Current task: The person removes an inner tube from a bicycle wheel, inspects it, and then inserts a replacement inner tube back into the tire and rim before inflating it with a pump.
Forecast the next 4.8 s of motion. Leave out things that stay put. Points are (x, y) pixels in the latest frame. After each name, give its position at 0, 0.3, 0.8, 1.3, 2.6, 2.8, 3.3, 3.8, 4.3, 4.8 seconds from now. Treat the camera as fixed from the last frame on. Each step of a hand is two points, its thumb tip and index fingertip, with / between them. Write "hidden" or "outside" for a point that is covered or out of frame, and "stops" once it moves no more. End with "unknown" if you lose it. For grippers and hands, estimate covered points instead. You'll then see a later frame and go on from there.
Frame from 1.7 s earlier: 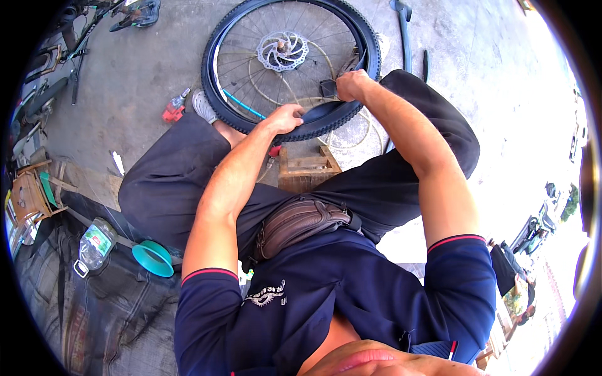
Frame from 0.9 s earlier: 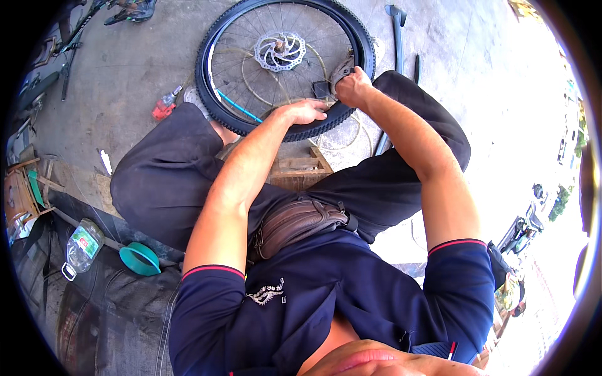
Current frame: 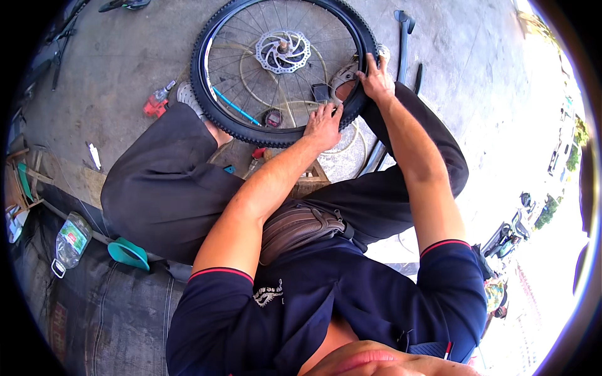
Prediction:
bicycle wheel with knobby tire and disc rotor: (285, 68) (283, 67) (288, 65) (291, 57) (332, 174) (337, 183) (323, 207) (321, 220) (324, 213) (324, 191)
left hand: (337, 134)/(339, 105) (328, 135)/(332, 108) (217, 103)/(199, 116) (218, 107)/(218, 110) (165, 204)/(177, 179) (180, 219)/(180, 188) (231, 266)/(207, 236) (229, 273)/(203, 238) (196, 262)/(223, 243) (188, 248)/(219, 234)
right hand: (358, 72)/(371, 54) (359, 66)/(371, 66) (362, 65)/(356, 71) (371, 56)/(370, 46) (436, 209)/(437, 177) (424, 214)/(420, 203) (392, 245)/(392, 229) (380, 265)/(375, 241) (392, 244)/(386, 226) (435, 190)/(435, 178)

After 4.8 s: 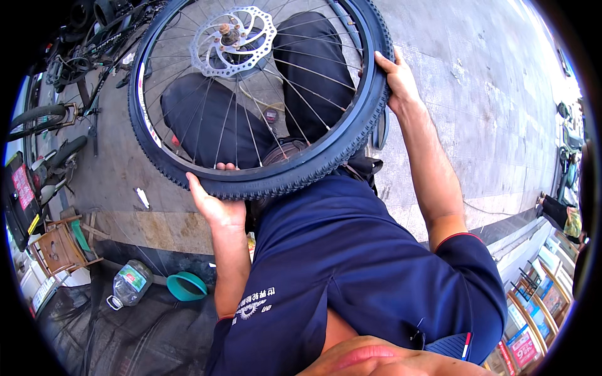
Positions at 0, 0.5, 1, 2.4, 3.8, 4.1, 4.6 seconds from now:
bicycle wheel with knobby tire and disc rotor: (260, 83) (247, 78) (216, 46) hidden hidden hidden hidden
left hand: (187, 174)/(214, 165) (147, 135)/(158, 132) (109, 141)/(125, 131) unknown
right hand: (376, 53)/(376, 50) (378, 28)/(387, 26) outside unknown

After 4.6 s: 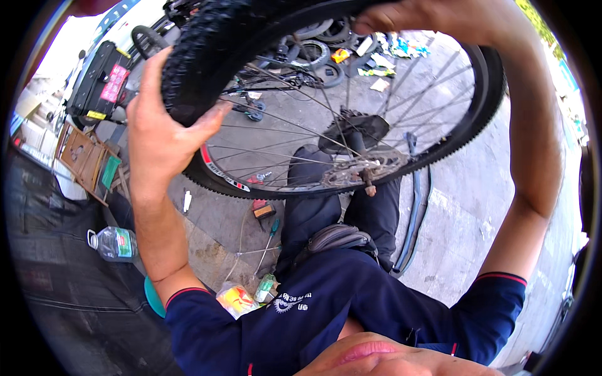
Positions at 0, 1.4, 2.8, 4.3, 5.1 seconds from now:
bicycle wheel with knobby tire and disc rotor: (337, 99) (318, 167) (347, 175) (366, 157) (357, 167)
tire inflator with gauge, red grip and blue hose: hidden (321, 213) hidden (376, 149) (373, 150)
left hand: (217, 105)/(175, 47) (221, 126)/(233, 129) (263, 167)/(265, 172) (393, 158)/(389, 149) (393, 157)/(398, 148)
right hand: (379, 37)/outside (414, 144)/(408, 149) (440, 167)/(441, 159) (417, 144)/(424, 124) (407, 162)/(414, 145)

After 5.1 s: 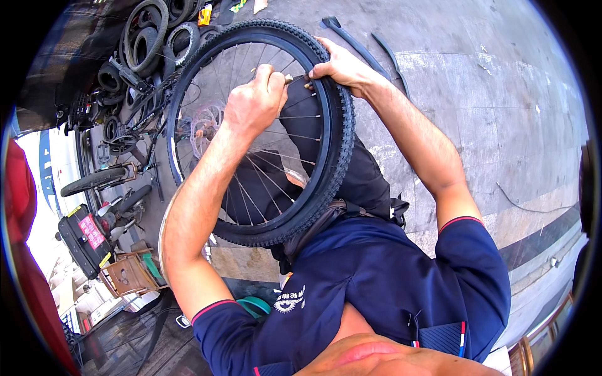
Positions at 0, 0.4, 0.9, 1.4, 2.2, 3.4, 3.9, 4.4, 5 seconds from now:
bicycle wheel with knobby tire and disc rotor: (261, 132) (261, 129) (262, 127) (265, 123) (264, 119) (246, 144) (256, 133) stops
tire inflator with gauge, red grip and blue hose: (282, 81) (294, 91) (289, 93) (296, 93) (294, 93) (196, 187) (212, 169) stops
left hand: (286, 88)/(279, 75) (297, 92)/(301, 98) (294, 100)/(286, 91) (300, 98)/(293, 89) (294, 100)/(292, 79) (283, 113)/(258, 93) (224, 186)/(198, 181) (218, 184)/(192, 177) (218, 183)/(193, 179)
right hand: (312, 74)/(312, 41) (313, 74)/(315, 42) (312, 76)/(314, 43) (317, 75)/(317, 44) (317, 76)/(323, 41) (326, 66)/(327, 38) (323, 71)/(323, 41) (326, 71)/(325, 45) (330, 70)/(330, 44)

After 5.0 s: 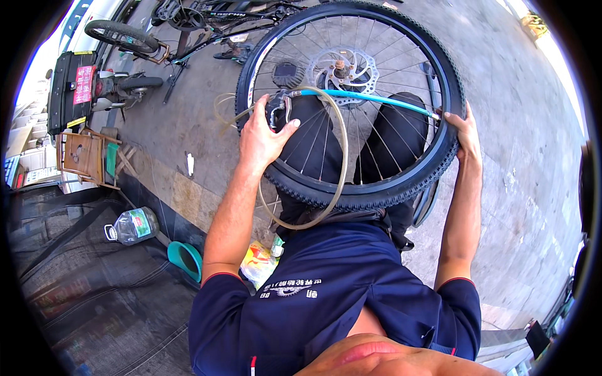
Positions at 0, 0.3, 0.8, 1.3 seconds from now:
bicycle wheel with knobby tire and disc rotor: (350, 103) (344, 103) (330, 64) outside
left hand: (294, 120)/(265, 97) (237, 63)/(234, 68) (206, 23)/(215, 26) (126, 42)/(141, 16)
right hand: (446, 115)/(453, 97) (447, 114)/(450, 98) (467, 98)/(469, 83) (505, 41)/(497, 33)

